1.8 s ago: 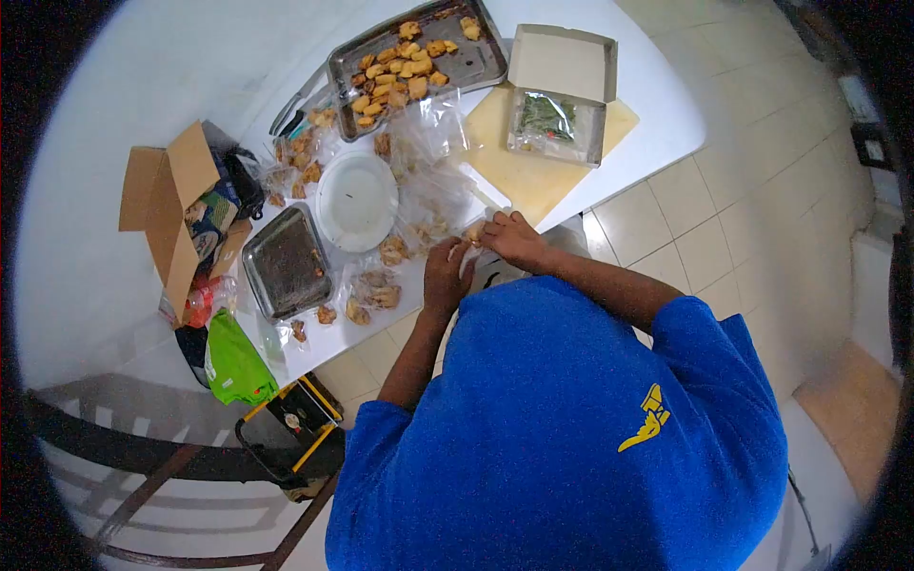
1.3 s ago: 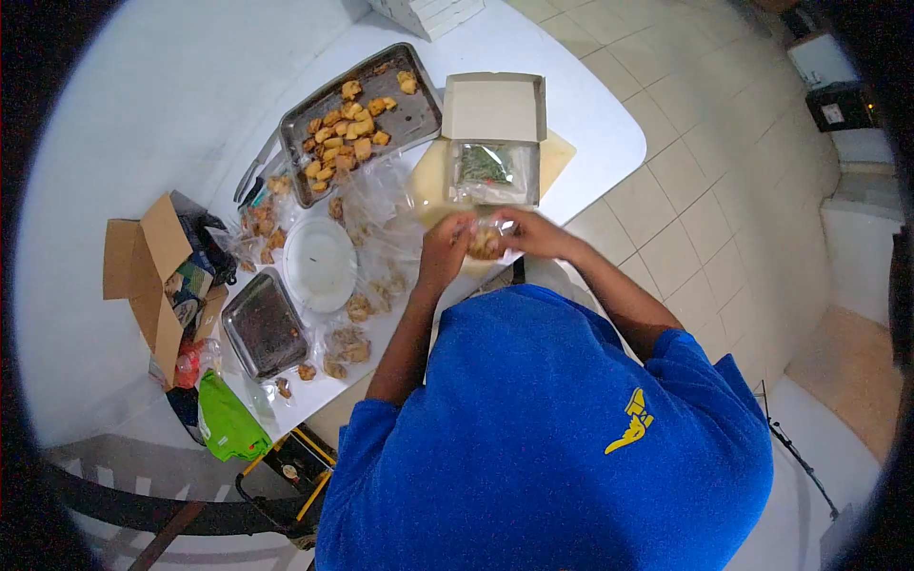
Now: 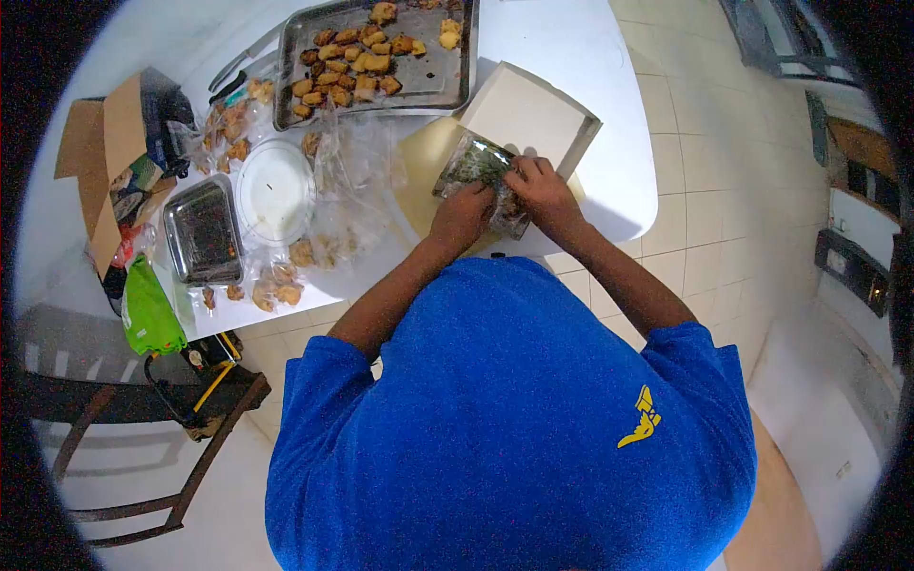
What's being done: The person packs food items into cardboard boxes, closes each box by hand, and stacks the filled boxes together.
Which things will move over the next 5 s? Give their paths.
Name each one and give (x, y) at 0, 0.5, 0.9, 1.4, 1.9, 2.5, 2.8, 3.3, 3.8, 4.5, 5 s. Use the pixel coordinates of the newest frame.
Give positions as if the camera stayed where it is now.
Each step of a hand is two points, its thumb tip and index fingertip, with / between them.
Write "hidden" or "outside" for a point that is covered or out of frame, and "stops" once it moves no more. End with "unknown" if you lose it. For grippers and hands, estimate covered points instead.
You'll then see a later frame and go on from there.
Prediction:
left hand: (487, 206)/(489, 197) (495, 210)/(499, 198) (479, 126)/(454, 95) (450, 127)/(456, 106) (455, 162)/(433, 161) (443, 180)/(442, 185) (379, 206)/(398, 197) (343, 249)/(346, 240) (320, 274)/(306, 279) (285, 280)/(285, 273) (402, 261)/(396, 256)
right hand: (521, 192)/(515, 179) (525, 204)/(514, 183) (562, 144)/(604, 128) (559, 177)/(578, 149) (553, 200)/(567, 170) stops

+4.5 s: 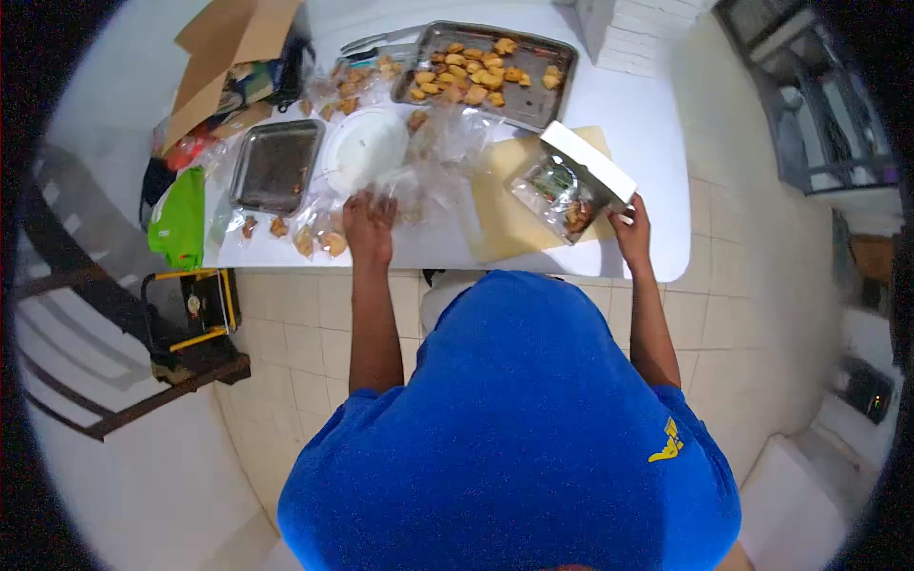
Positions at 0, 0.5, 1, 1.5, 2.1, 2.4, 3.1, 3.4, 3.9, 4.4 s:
white cardboard food box: (567, 187) (571, 188) (568, 188) (563, 196) (564, 195) (562, 196) (630, 95) stops
white cardboard food box: hidden hidden hidden hidden hidden hidden outside outside outside (624, 78)
left hand: (361, 195)/(362, 192) (460, 243)/(457, 234) (537, 156)/(531, 124) (519, 175)/(537, 160) (540, 207)/(546, 177) (535, 205)/(516, 178) (603, 32)/(588, 19) outside outside (579, 68)/(579, 54)
right hand: (609, 210)/(621, 193) (609, 212)/(623, 192) (614, 207)/(624, 181) (604, 230)/(603, 209) (563, 233)/(586, 204) (578, 226)/(596, 210) (683, 67)/(701, 61) outside outside (658, 121)/(689, 94)

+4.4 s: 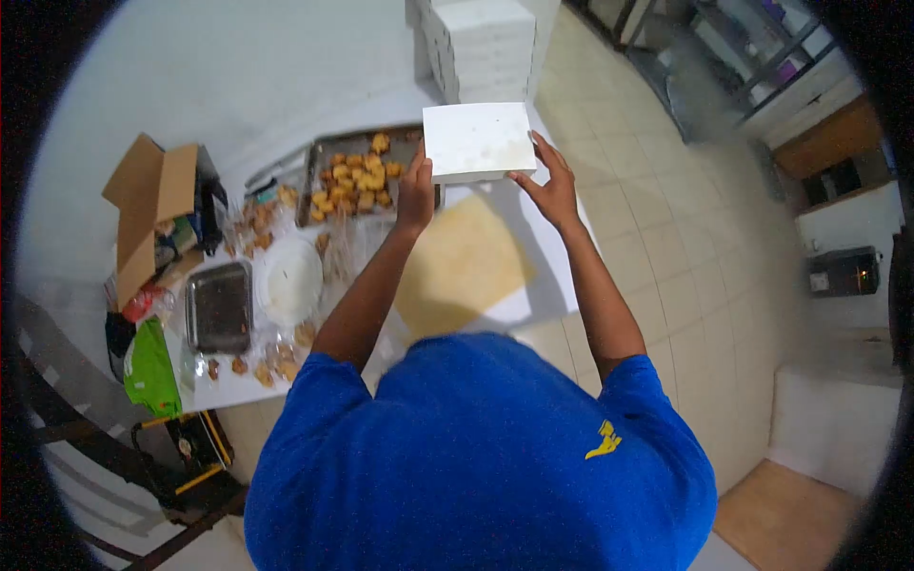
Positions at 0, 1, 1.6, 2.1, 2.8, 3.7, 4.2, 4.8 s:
white cardboard food box: (478, 141) (469, 263) (467, 264) (465, 253) (469, 266) (471, 256) (499, 135) (498, 137)
left hand: (426, 159)/(427, 141) (425, 267)/(425, 268) (400, 230)/(409, 226) (415, 200)/(410, 187) (421, 292)/(434, 265) (451, 304)/(441, 265) (489, 174)/(469, 142) (476, 37)/(440, 18)
right hand: (513, 174)/(534, 133) (503, 276)/(514, 261) (520, 235)/(514, 234) (506, 215)/(513, 199) (512, 295)/(505, 267) (502, 289)/(500, 264) (524, 159)/(526, 139) (511, 26)/(530, 10)

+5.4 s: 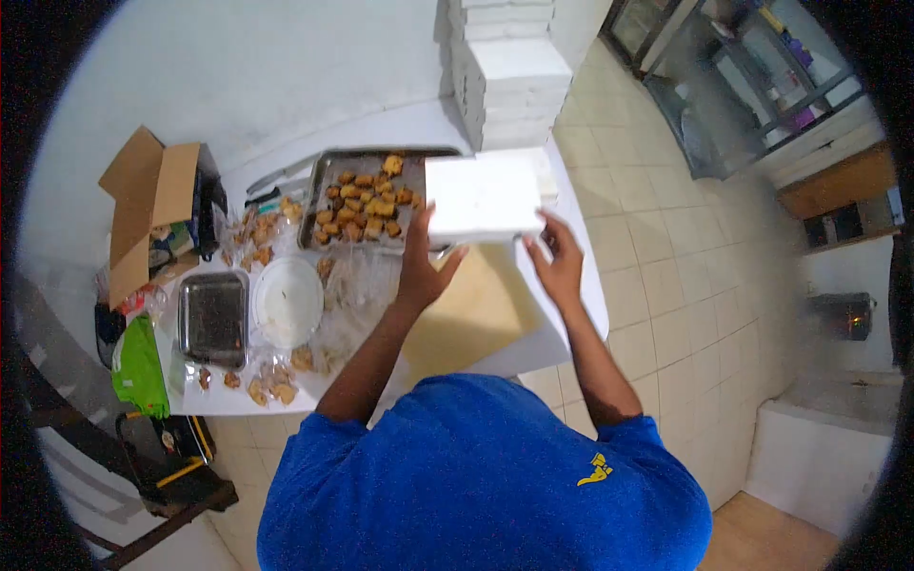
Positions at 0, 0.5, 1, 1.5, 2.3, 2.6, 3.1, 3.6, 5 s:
white cardboard food box: (483, 197) (453, 319) (453, 314) (449, 303) (439, 311) (436, 309) (439, 314) (452, 305) (451, 310)
left hand: (461, 249)/(434, 207) (426, 351)/(415, 323) (411, 339)/(399, 305) (416, 329)/(401, 295) (429, 333)/(409, 300) (437, 332)/(419, 303) (428, 340)/(403, 308) (425, 336)/(400, 314) (318, 258)/(317, 250)
right hand: (525, 240)/(538, 214) (480, 347)/(487, 331) (475, 355)/(487, 322) (461, 341)/(448, 312) (454, 347)/(447, 315) (449, 350)/(445, 319) (453, 334)/(453, 299) (471, 295)/(472, 264) (498, 295)/(486, 263)

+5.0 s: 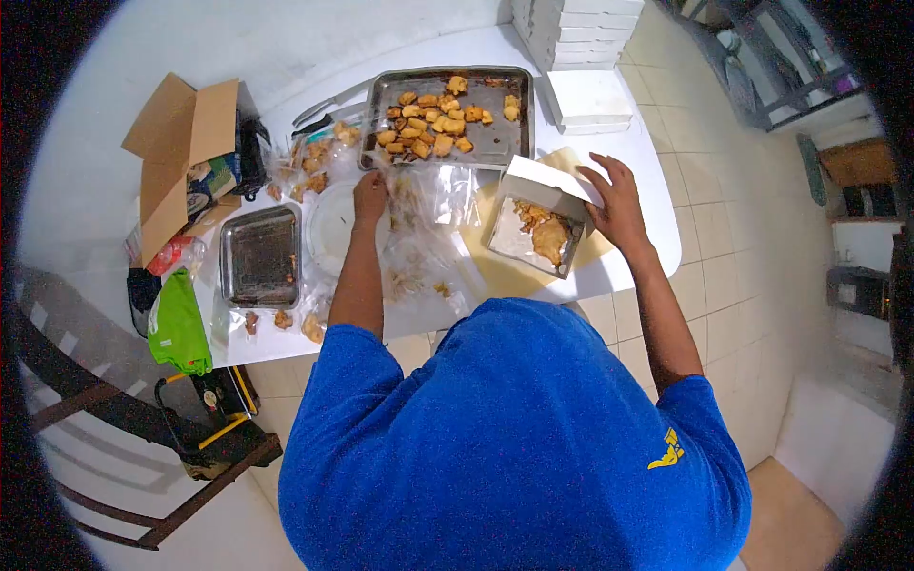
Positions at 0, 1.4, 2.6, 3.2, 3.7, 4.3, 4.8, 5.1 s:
small clear bag with a fried piece: (396, 187) (494, 286) (493, 273) (489, 263) (527, 235) (524, 223) stops
left hand: (380, 180)/(378, 172) (479, 261)/(471, 247) (497, 293)/(470, 262) (491, 277)/(482, 260) (535, 237)/(539, 223) (531, 208)/(522, 212) (521, 221)/(510, 197) (511, 201)/(502, 170)
right hand: (592, 204)/(583, 167) (572, 212)/(568, 214) (602, 200)/(584, 209) (602, 196)/(588, 203) (594, 191)/(591, 188) (588, 196)/(594, 164) (596, 198)/(590, 174) (588, 240)/(582, 201)

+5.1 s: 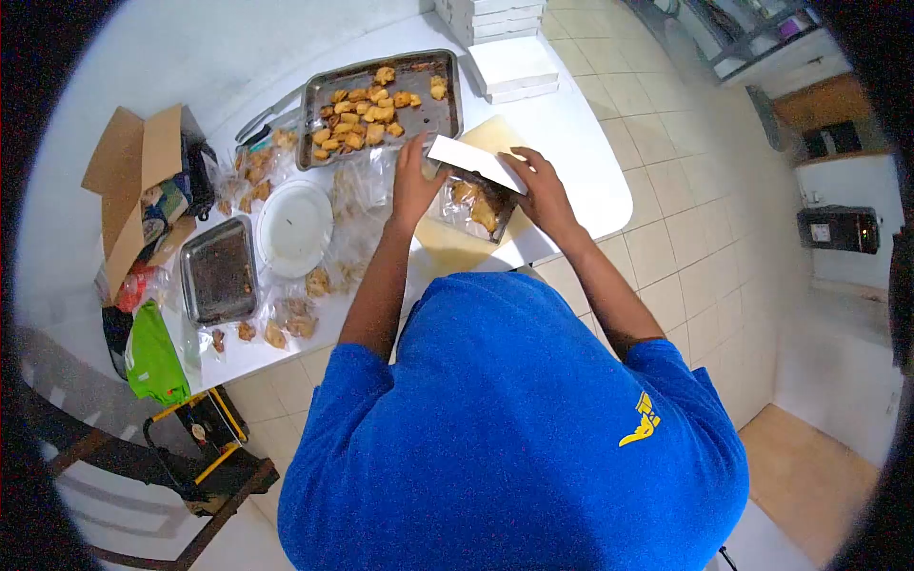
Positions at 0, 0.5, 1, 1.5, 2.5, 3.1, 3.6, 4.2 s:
white cardboard food box: (474, 193) (472, 202) (472, 202) (469, 199) (477, 198) (482, 200) (482, 198) (515, 77)
left hand: (441, 170)/(426, 141) (414, 192)/(416, 179) (444, 206)/(424, 196) (439, 205)/(427, 209) (420, 212)/(437, 218) (443, 233)/(443, 233) (456, 224)/(433, 222) (500, 100)/(473, 88)
right hand: (521, 193)/(506, 153) (507, 236)/(491, 211) (506, 250)/(488, 217) (513, 232)/(496, 206) (509, 194)/(523, 188) (516, 193)/(522, 205) (512, 205)/(529, 190) (544, 78)/(560, 69)

